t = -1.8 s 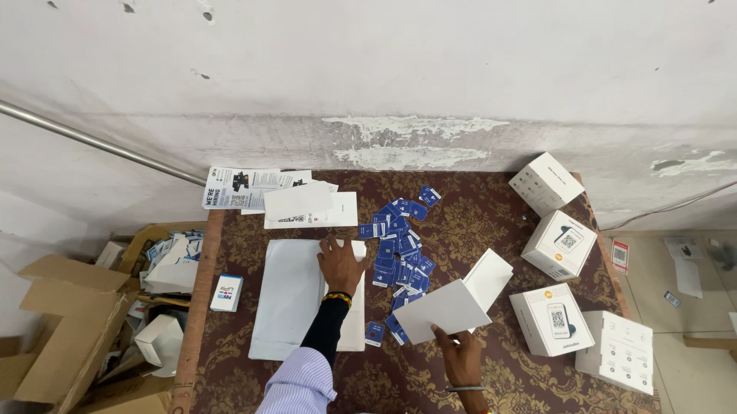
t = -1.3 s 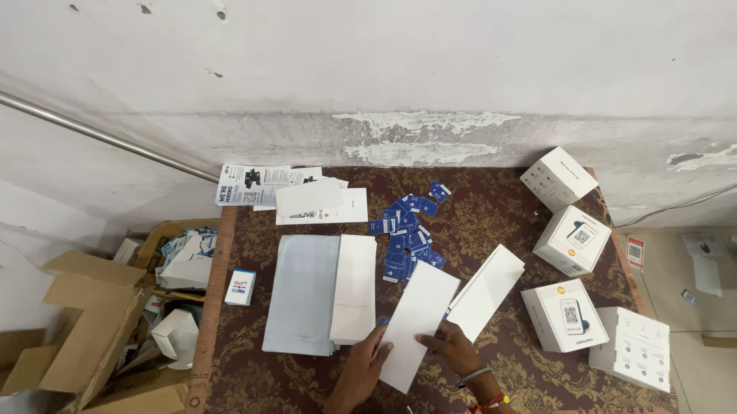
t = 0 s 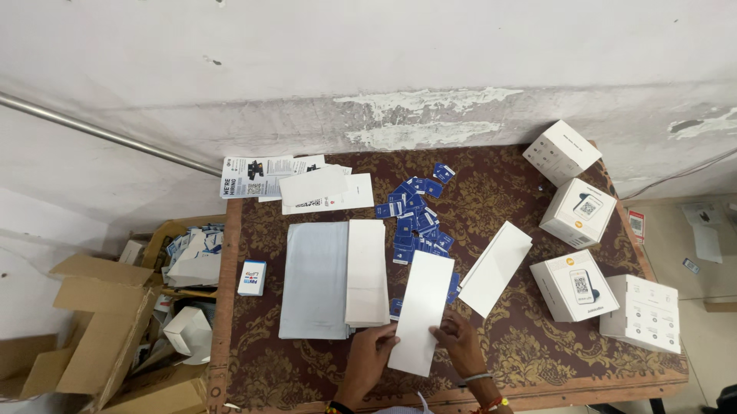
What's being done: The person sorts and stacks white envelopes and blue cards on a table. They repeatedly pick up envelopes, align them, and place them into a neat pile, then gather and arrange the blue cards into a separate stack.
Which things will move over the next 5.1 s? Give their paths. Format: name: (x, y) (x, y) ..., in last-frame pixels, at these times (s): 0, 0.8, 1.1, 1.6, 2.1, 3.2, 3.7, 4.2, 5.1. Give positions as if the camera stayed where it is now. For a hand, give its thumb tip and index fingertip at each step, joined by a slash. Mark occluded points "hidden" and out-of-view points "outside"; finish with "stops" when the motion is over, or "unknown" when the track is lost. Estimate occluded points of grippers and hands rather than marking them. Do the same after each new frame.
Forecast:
white envelope bundle: (421, 313) (364, 268) (365, 269) (368, 266) (363, 270) stops
white envelope bundle: (495, 269) (495, 269) (495, 269) (495, 269) (495, 269) (586, 272) (569, 272) (562, 312) (554, 351)
white envelope bundle: hidden hidden hidden hidden hidden (492, 246) (492, 248) (485, 259) (485, 259)
left hand: (399, 338)/(398, 326) (347, 300)/(341, 283) (354, 306)/(337, 286) (368, 306)/(346, 285) (466, 362)/(451, 327) (472, 364)/(452, 334) (465, 363)/(454, 333) (472, 362)/(457, 333) (504, 359)/(473, 313)
right hand: (432, 327)/(436, 315) (382, 292)/(386, 275) (382, 292)/(385, 273) (388, 299)/(390, 273) (470, 332)/(476, 306) (483, 302)/(500, 272) (485, 309)/(503, 267) (495, 336)/(516, 284) (499, 336)/(491, 323)

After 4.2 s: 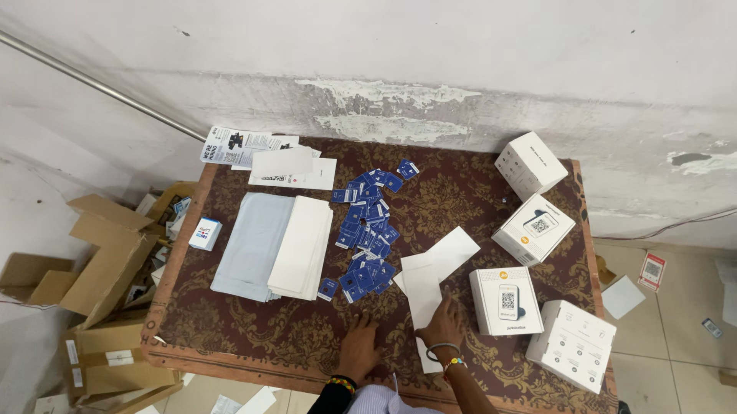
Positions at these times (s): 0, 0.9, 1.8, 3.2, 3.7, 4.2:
white envelope bundle: (427, 308) (400, 327) (293, 264) (295, 244) stops
white envelope bundle: (447, 254) (447, 254) (447, 254) (447, 254) (430, 281) (420, 288)
left hand: (380, 351)/(374, 322) (398, 351)/(378, 302) (277, 284)/(271, 263) (293, 271)/(275, 248) (374, 339)/(367, 302) (400, 338)/(386, 303)
right hand: (415, 334)/(448, 288) (403, 330)/(397, 316) (303, 281)/(316, 260) (353, 271)/(372, 255) (395, 321)/(407, 303) (408, 316)/(426, 305)

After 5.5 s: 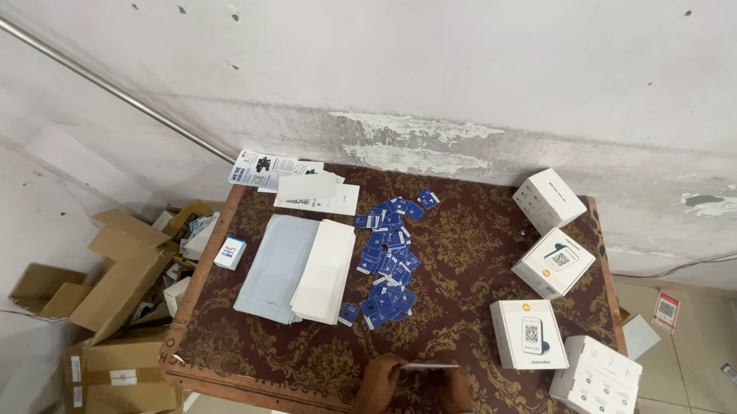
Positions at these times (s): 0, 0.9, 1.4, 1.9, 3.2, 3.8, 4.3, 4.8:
white envelope bundle: (428, 367) (322, 251) (322, 267) (329, 262) stops
left hand: (398, 370)/(404, 361) (287, 278)/(287, 259) (299, 301)/(295, 283) (322, 274)/(304, 253) (403, 289)/(383, 266) (399, 284)/(383, 268) stops
right hand: (431, 368)/(429, 363) (316, 282)/(330, 254) (319, 299)/(339, 275) (326, 275)/(339, 277) (412, 328)/(421, 323) (403, 196)/(415, 185) (373, 205)/(380, 187) (389, 239)/(391, 230)

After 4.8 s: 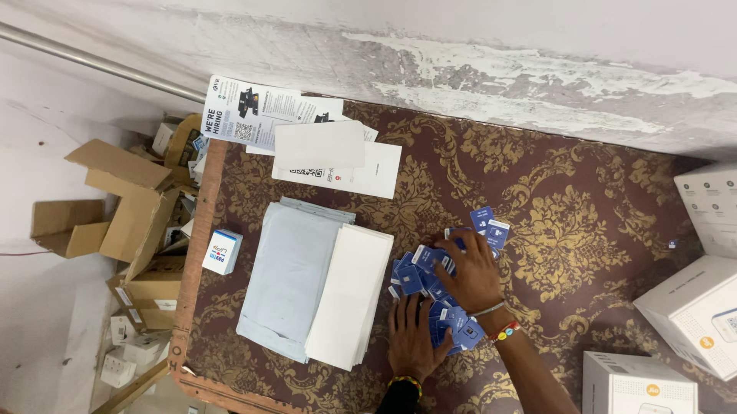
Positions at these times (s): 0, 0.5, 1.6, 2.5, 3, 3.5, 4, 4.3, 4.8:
pile of blue cards: (440, 284) (435, 286) (441, 294) (444, 347) (448, 346) (450, 339) stops
left hand: (449, 327)/(426, 298) (448, 329)/(424, 301) (450, 329)/(425, 302) (445, 399)/(437, 371) (444, 403)/(439, 385) (427, 380)/(422, 354) (414, 376)/(416, 365) (413, 388)/(413, 373) (421, 393)/(428, 385)
right hand: (437, 264)/(441, 244) (439, 276)/(458, 249) (459, 288)/(478, 278) (477, 370)/(470, 366) (452, 383)/(455, 371) (465, 375)/(475, 361) (431, 388)/(444, 370) (420, 392)/(427, 369) (440, 394)/(447, 370)

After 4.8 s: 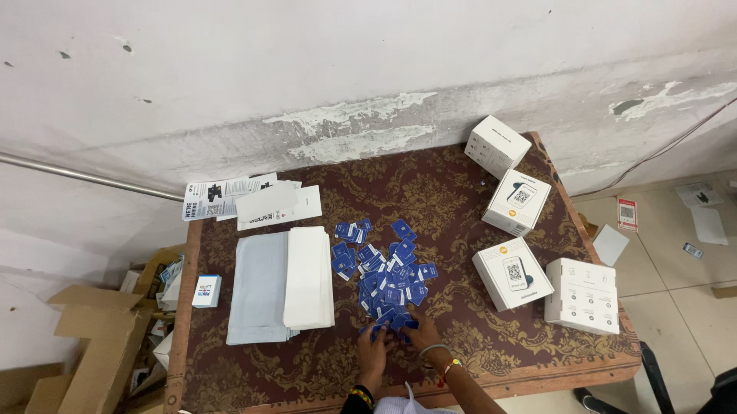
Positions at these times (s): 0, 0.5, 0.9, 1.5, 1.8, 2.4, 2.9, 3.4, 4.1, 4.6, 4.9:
small bunch of blue cards: (391, 320) (394, 326) (392, 322) (387, 327) (388, 331) (382, 326) (371, 333) (379, 327) (387, 329) (395, 346) (397, 346)
left hand: (383, 325)/(389, 323) (386, 324)/(393, 318) (392, 322)/(385, 314) (380, 316)/(383, 316) (375, 317)/(383, 316) (371, 314)/(381, 313) (355, 315)/(371, 317) (367, 316)/(377, 315) (384, 323)/(383, 314) (398, 346)/(395, 343) (398, 346)/(396, 342)
right hand: (399, 327)/(400, 311) (404, 333)/(400, 313) (403, 331)/(398, 308) (394, 334)/(392, 317) (395, 338)/(387, 321) (389, 348)/(377, 328) (399, 312)/(404, 293) (380, 343)/(379, 322) (388, 343)/(388, 318) (396, 358)/(396, 336) (396, 354)/(398, 340)

